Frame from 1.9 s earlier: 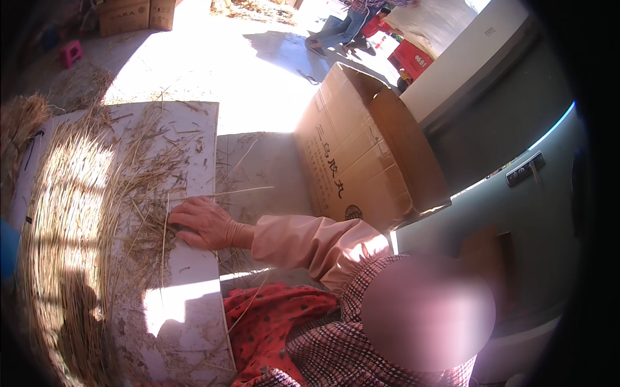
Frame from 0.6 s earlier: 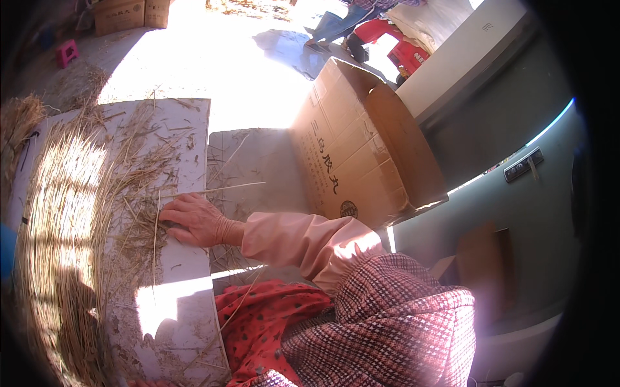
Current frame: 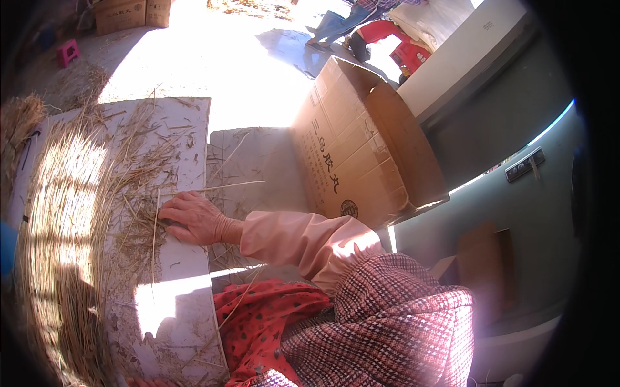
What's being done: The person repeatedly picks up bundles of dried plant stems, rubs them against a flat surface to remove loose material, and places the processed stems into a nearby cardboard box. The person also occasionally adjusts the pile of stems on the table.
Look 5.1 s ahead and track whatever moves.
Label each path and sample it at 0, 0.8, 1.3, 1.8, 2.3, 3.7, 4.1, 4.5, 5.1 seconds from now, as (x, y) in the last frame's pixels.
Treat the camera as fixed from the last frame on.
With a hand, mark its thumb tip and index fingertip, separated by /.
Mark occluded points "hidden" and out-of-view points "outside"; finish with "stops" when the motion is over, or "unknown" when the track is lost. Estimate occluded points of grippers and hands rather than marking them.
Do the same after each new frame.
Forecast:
bunch of dried bunny-tail grass stems: hidden hidden hidden hidden (143, 385) outside outside outside outside
left hand: outside/(131, 380) outside/(131, 376) (130, 384)/(132, 368) (127, 374)/(131, 361) outside outside outside outside outside
right hand: (173, 230)/(164, 216) (177, 224)/(168, 211) (109, 250)/(92, 242) (80, 308)/(73, 309) (109, 323)/(103, 322) (136, 342)/(122, 344) (181, 381)/(173, 379) (127, 356)/(121, 357) (120, 368)/(115, 374)

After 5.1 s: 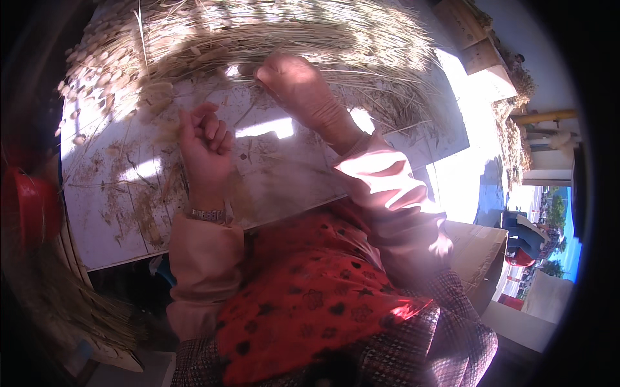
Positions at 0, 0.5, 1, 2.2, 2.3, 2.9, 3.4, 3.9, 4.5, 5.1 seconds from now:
right hand: (266, 81)/(262, 71) (274, 112)/(270, 106) (288, 74)/(285, 62) (285, 54)/(278, 45) (279, 76)/(272, 63) (315, 48)/(308, 40) (280, 104)/(269, 95) (307, 52)/(301, 41) (297, 32)/(294, 25) (308, 29)/(304, 22)

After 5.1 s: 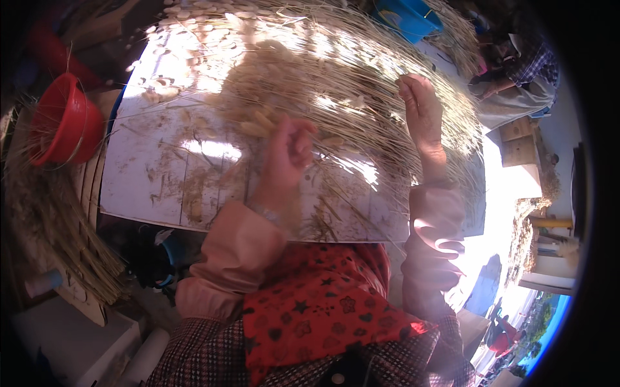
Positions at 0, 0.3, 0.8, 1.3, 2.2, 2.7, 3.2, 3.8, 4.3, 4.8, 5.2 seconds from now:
right hand: (397, 92)/(396, 84) (404, 99)/(404, 91) (419, 135)/(418, 130) (432, 157)/(430, 154) (346, 110)/(345, 103) (403, 113)/(404, 111) (417, 129)/(420, 123) (357, 171)/(355, 164) (333, 90)/(336, 85) (358, 83)/(357, 80) (357, 91)/(355, 89)

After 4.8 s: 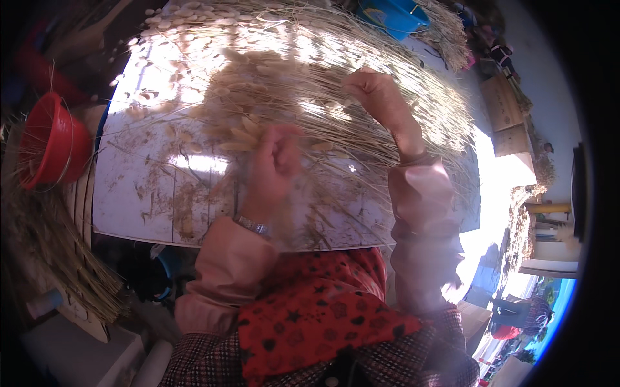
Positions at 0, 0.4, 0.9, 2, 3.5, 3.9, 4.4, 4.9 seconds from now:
bunch of dried bunny-tail grass stems: (300, 158) (297, 157) (296, 158) (298, 155) (287, 157) (289, 154) (297, 159) (288, 160)
left hand: (267, 124)/(297, 132) (264, 124)/(292, 131) (282, 134)/(290, 119) (263, 125)/(292, 138) (251, 124)/(277, 127) (252, 120)/(277, 109) (296, 142)/(303, 130) (252, 124)/(279, 130)
right hand: (345, 86)/(344, 83) (343, 95)/(342, 92) (341, 109)/(343, 101) (347, 104)/(345, 102) (360, 189)/(358, 186) (363, 174)/(358, 169) (346, 160)/(342, 155) (345, 170)/(348, 159)

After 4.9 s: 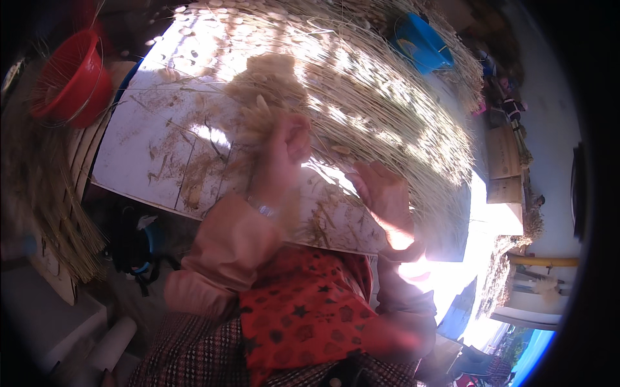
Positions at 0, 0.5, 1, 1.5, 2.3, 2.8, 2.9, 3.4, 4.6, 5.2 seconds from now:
left hand: (283, 114)/(306, 125) (280, 114)/(302, 136) (279, 116)/(302, 138) (278, 114)/(300, 136) (280, 116)/(297, 134) (306, 129)/(312, 114) (308, 129)/(313, 115) (280, 114)/(304, 124) (299, 121)/(311, 119) (296, 119)/(313, 120)
right hand: (358, 175)/(362, 166) (355, 139)/(359, 127) (381, 113)/(380, 110) (367, 129)/(365, 119) (389, 118)/(388, 116) (366, 170)/(367, 166) (359, 177)/(360, 172) (354, 130)/(357, 126) (390, 213)/(390, 210) (393, 229)/(394, 225)

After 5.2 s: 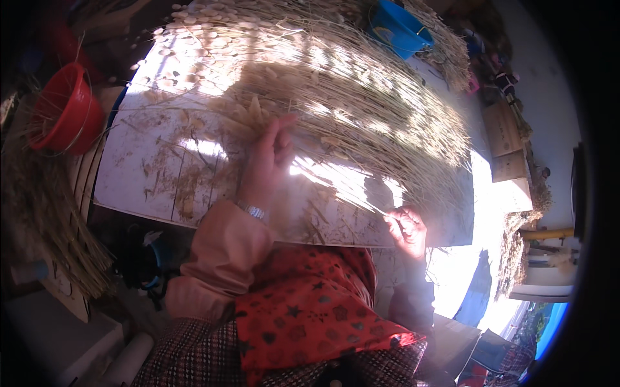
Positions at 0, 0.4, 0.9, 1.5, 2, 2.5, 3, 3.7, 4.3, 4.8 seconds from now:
left hand: (276, 122)/(294, 120) (278, 121)/(289, 128) (290, 125)/(298, 139) (302, 137)/(303, 145) (311, 142)/(308, 151) (314, 143)/(312, 152) (282, 121)/(299, 120) (259, 120)/(273, 152) (267, 119)/(284, 132) (282, 126)/(289, 114)
right hand: (391, 219)/(391, 214) (392, 233)/(392, 230) (361, 171)/(363, 158) (294, 123)/(291, 114) (287, 129)/(274, 119) (274, 127)/(260, 122) (301, 165)/(310, 132) (328, 139)/(329, 126) (368, 112)/(368, 108) (380, 186)/(383, 179)

